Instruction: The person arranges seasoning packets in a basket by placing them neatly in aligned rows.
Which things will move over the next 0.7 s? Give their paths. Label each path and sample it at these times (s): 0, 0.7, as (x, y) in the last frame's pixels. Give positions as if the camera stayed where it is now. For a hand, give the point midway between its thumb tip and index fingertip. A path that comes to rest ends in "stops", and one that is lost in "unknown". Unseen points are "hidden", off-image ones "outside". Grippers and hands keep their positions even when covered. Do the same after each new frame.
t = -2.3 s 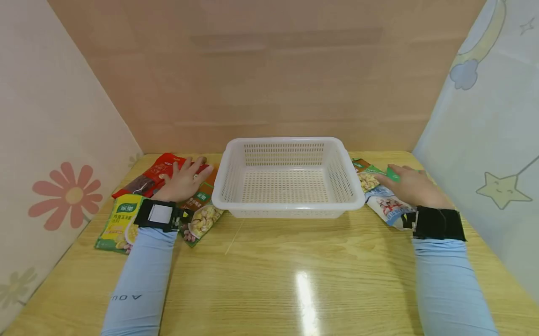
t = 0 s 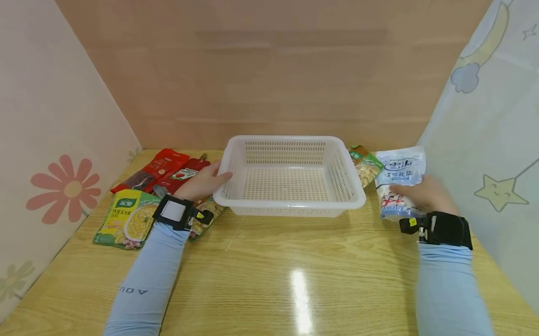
white and blue salt pouch: (400, 181) (410, 141)
right hand: (408, 187) (409, 150)

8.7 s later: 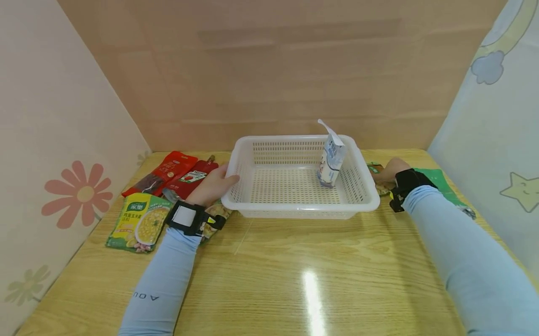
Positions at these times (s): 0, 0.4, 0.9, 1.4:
brown and green soup mix packet: hidden (382, 169) (405, 166) (425, 154)

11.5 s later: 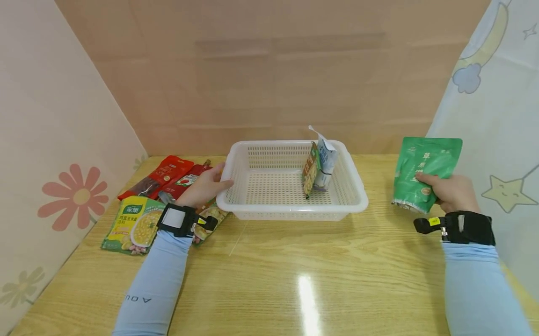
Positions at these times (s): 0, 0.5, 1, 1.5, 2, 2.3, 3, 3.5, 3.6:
green salt pouch: (424, 174) (439, 150) (418, 145) (391, 145) (342, 162) (321, 173) (315, 176) (308, 179) (308, 179)
left hand: (234, 171) (234, 171) (222, 163) (264, 164) (313, 198) (307, 195) (293, 189) stops
right hand: (430, 180) (441, 157) (417, 151) (387, 152) (339, 167) (317, 179) (365, 151) (345, 134) (338, 132)

